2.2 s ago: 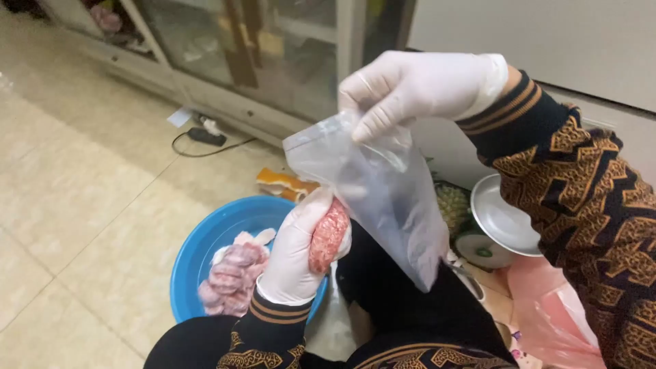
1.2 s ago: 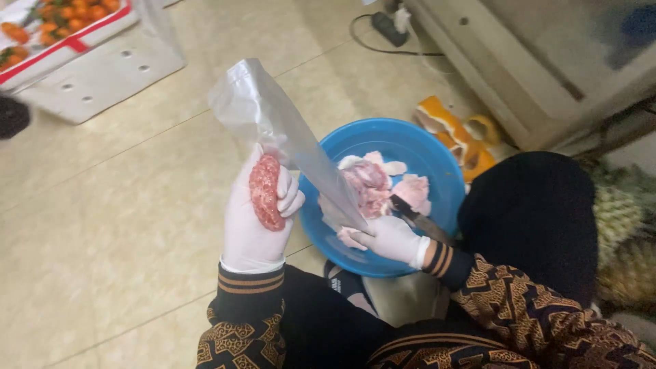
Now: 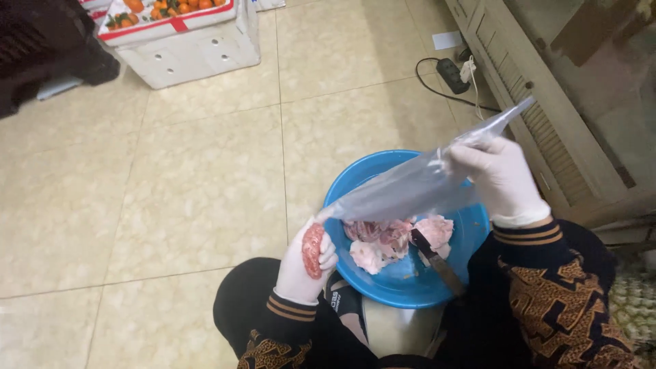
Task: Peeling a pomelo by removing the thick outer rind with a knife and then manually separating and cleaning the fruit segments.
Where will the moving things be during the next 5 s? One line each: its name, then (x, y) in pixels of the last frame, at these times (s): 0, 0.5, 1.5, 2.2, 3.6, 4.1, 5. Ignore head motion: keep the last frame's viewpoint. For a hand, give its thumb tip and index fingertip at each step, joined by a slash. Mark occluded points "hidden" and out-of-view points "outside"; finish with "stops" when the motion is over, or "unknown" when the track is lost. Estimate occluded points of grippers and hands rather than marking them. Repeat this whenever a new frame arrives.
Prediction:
clear plastic bag: (420, 182) (458, 152) (382, 238) (388, 197) (388, 217) (338, 120) (297, 204)
peeled red pomelo segment: (313, 249) (314, 258) (347, 256) (297, 271) (318, 237) (212, 146) (239, 244)
left hand: (312, 223)/(332, 211) (314, 226)/(332, 214) (346, 220)/(355, 218) (298, 237)/(310, 238) (321, 199)/(347, 201) (204, 116)/(224, 125) (240, 222)/(255, 220)
right hand: (457, 154)/(453, 151) (448, 133)/(456, 135) (362, 201)/(382, 207) (464, 136)/(455, 132) (409, 198)/(411, 131) (456, 55)/(453, 41) (297, 169)/(292, 164)

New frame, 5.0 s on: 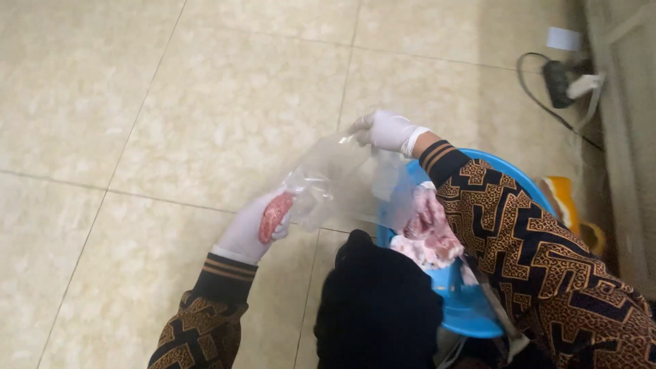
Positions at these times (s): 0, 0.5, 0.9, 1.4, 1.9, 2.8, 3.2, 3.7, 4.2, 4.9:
clear plastic bag: (348, 184) (326, 190) (296, 165) (299, 190) (300, 189) (330, 202) (326, 191) (331, 196) (335, 202) (338, 200)
peeled red pomelo segment: (274, 216) (255, 222) (252, 226) (233, 252) (329, 162) (319, 215) (330, 191) (341, 189) (346, 193) (353, 191)
left hand: (282, 190)/(298, 192) (262, 200)/(258, 218) (250, 207)/(255, 218) (229, 236)/(240, 239) (328, 144)/(338, 140) (310, 198)/(292, 210) (323, 175)/(321, 179) (337, 176)/(333, 181) (344, 186)/(341, 190) (332, 183)/(333, 186)
right hand: (357, 140)/(351, 131) (325, 155)/(320, 131) (330, 120)/(319, 114) (317, 165)/(328, 169) (330, 191)/(335, 178) (349, 193)/(356, 192) (355, 184)/(352, 193) (353, 185)/(344, 184) (345, 194)/(342, 186) (355, 186)/(365, 189)

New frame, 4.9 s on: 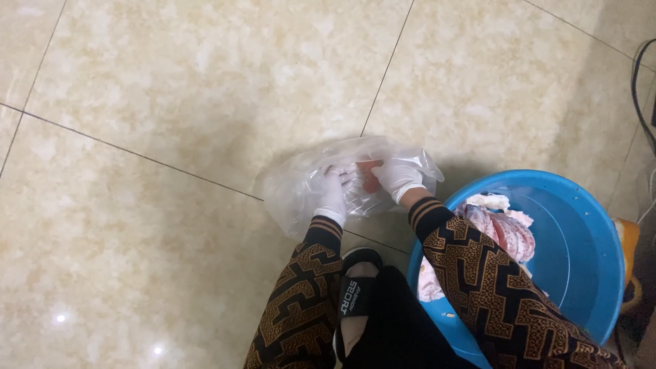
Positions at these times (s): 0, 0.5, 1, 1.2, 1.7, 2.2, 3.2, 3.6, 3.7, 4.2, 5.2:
clear plastic bag: (346, 181) (348, 182) (340, 195) (348, 205) (335, 206) stops
peeled red pomelo segment: (368, 174) (365, 173) (371, 187) stops
dark knife with wooden handle: hidden hidden hidden hidden (493, 321) outside outside outside outside outside outside
pomelo segment with pale pink membrane: hidden hidden hidden hidden hidden hidden hidden (494, 209) (524, 229) outside outside
left hand: (347, 165)/(346, 166) (328, 163)/(341, 167) (342, 200)/(339, 188) (369, 221)/(370, 207) (400, 326)/(413, 238) outside (437, 184)/(418, 179) (510, 215)/(485, 186) (526, 237)/(524, 203) outside outside
right hand: (371, 168)/(382, 171) (364, 162)/(378, 167) (367, 243)/(370, 238) (461, 276)/(462, 259) (482, 333)/(509, 296) outside/(602, 329) outside outside outside outside outside

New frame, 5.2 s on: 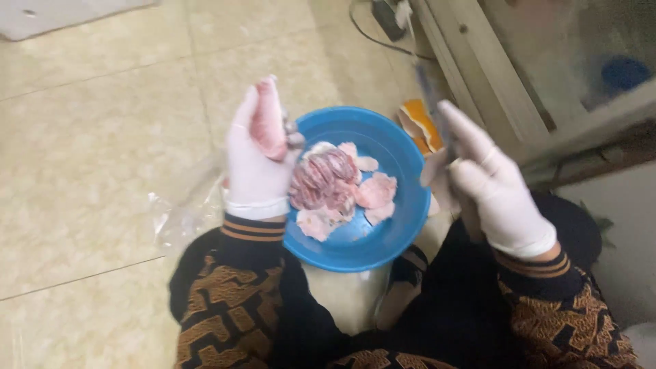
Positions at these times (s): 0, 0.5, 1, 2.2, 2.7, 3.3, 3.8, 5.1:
dark knife with wooden handle: (449, 149) (329, 194) (330, 193) (324, 179) (347, 179) (335, 182) (353, 170) (340, 175)
pomelo segment with pale pink membrane: (269, 120) (258, 124) (258, 128) (300, 141) (300, 147) (298, 144) (301, 154) (304, 159)
left hand: (252, 95)/(268, 84) (234, 101)/(253, 87) (235, 105)/(259, 89) (274, 111)/(300, 123) (295, 107)/(302, 116) (282, 105)/(300, 123) (299, 114)/(313, 118) (296, 126)/(311, 122)
right hand: (453, 170)/(441, 109) (331, 219)/(326, 152) (331, 214)/(327, 155) (324, 195)/(311, 147) (353, 174)/(323, 145) (329, 197)/(326, 140) (356, 168)/(334, 135) (331, 190)/(331, 132)

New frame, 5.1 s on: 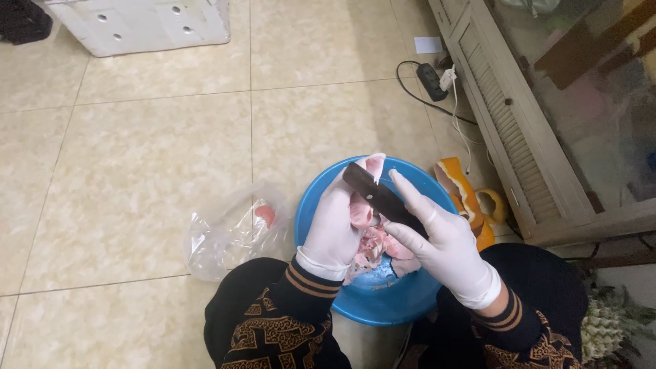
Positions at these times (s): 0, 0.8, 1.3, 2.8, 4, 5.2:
dark knife with wooden handle: (398, 212) (415, 212) (444, 204) (397, 252) (416, 258) (416, 258)
pomelo segment with pale pink membrane: (365, 192) (371, 195) (375, 210) (348, 190) (369, 181) (361, 180)
left hand: (365, 161)/(376, 159) (371, 165)/(381, 153) (380, 179)/(395, 168) (348, 162)/(364, 161) (363, 147)/(367, 149) (348, 154)/(355, 151)
right hand: (387, 225)/(395, 171) (414, 212)/(399, 172) (445, 197)/(427, 157) (387, 254)/(399, 240) (383, 199)/(379, 195) (377, 203)/(373, 207)

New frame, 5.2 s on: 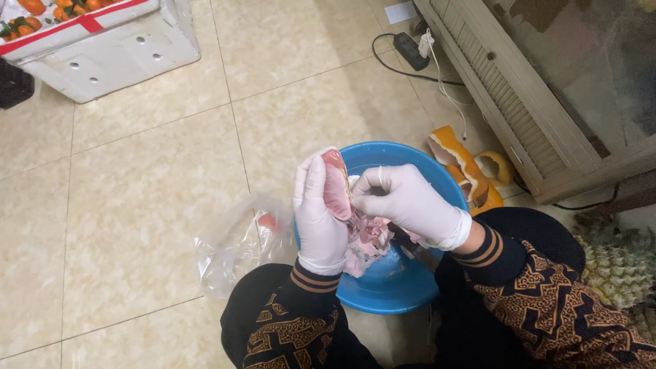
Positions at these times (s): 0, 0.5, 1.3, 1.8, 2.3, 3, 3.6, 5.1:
pomelo segment with pale pink membrane: (336, 184) (337, 186) (354, 193) (355, 177) (360, 179) (330, 172) (327, 178) (338, 184)
left hand: (316, 161)/(324, 156) (315, 160)/(324, 162) (339, 163)/(350, 155) (364, 172)/(353, 145) (363, 175)/(363, 149) (328, 165)/(316, 133) (321, 163)/(306, 138) (343, 160)/(340, 140)
right hand: (358, 204)/(354, 209) (363, 192)/(356, 189) (369, 179)/(362, 176) (371, 169)/(363, 170) (374, 162)/(371, 167) (350, 191)/(348, 196) (354, 204)/(348, 201) (371, 169)/(374, 167)

